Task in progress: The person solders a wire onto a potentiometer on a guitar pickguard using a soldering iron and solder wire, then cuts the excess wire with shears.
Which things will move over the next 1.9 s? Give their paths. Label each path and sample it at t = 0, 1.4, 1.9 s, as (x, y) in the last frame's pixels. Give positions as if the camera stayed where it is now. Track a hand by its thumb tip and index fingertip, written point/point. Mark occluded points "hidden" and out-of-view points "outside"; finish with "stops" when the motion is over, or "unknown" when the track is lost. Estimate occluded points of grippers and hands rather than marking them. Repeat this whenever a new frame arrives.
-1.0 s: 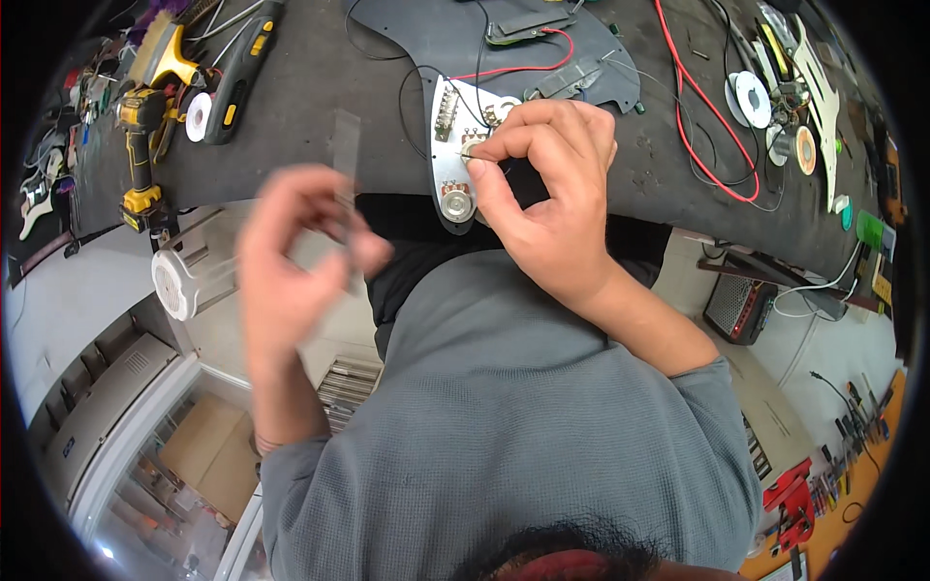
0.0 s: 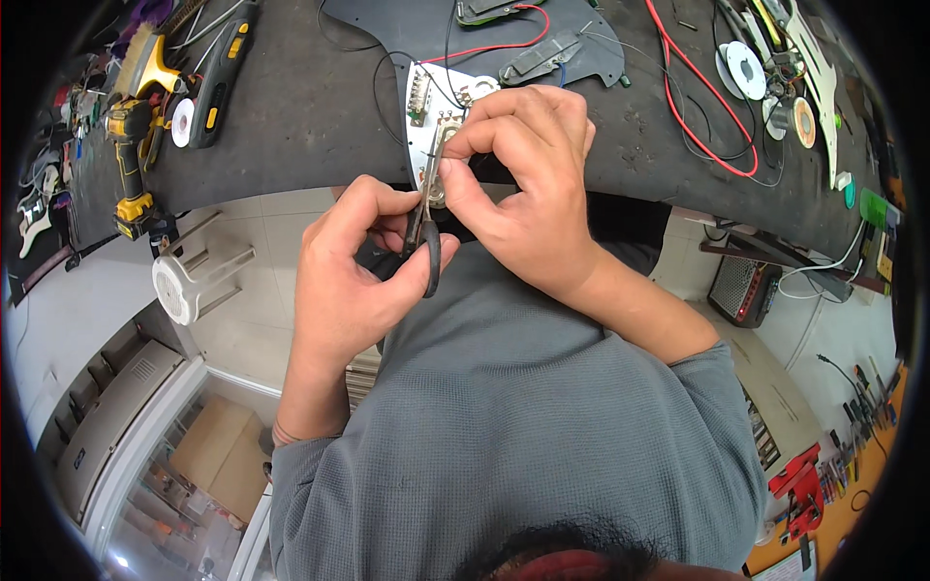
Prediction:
left hand: (445, 245)/(418, 206) (432, 235)/(412, 194) (427, 235)/(412, 194)

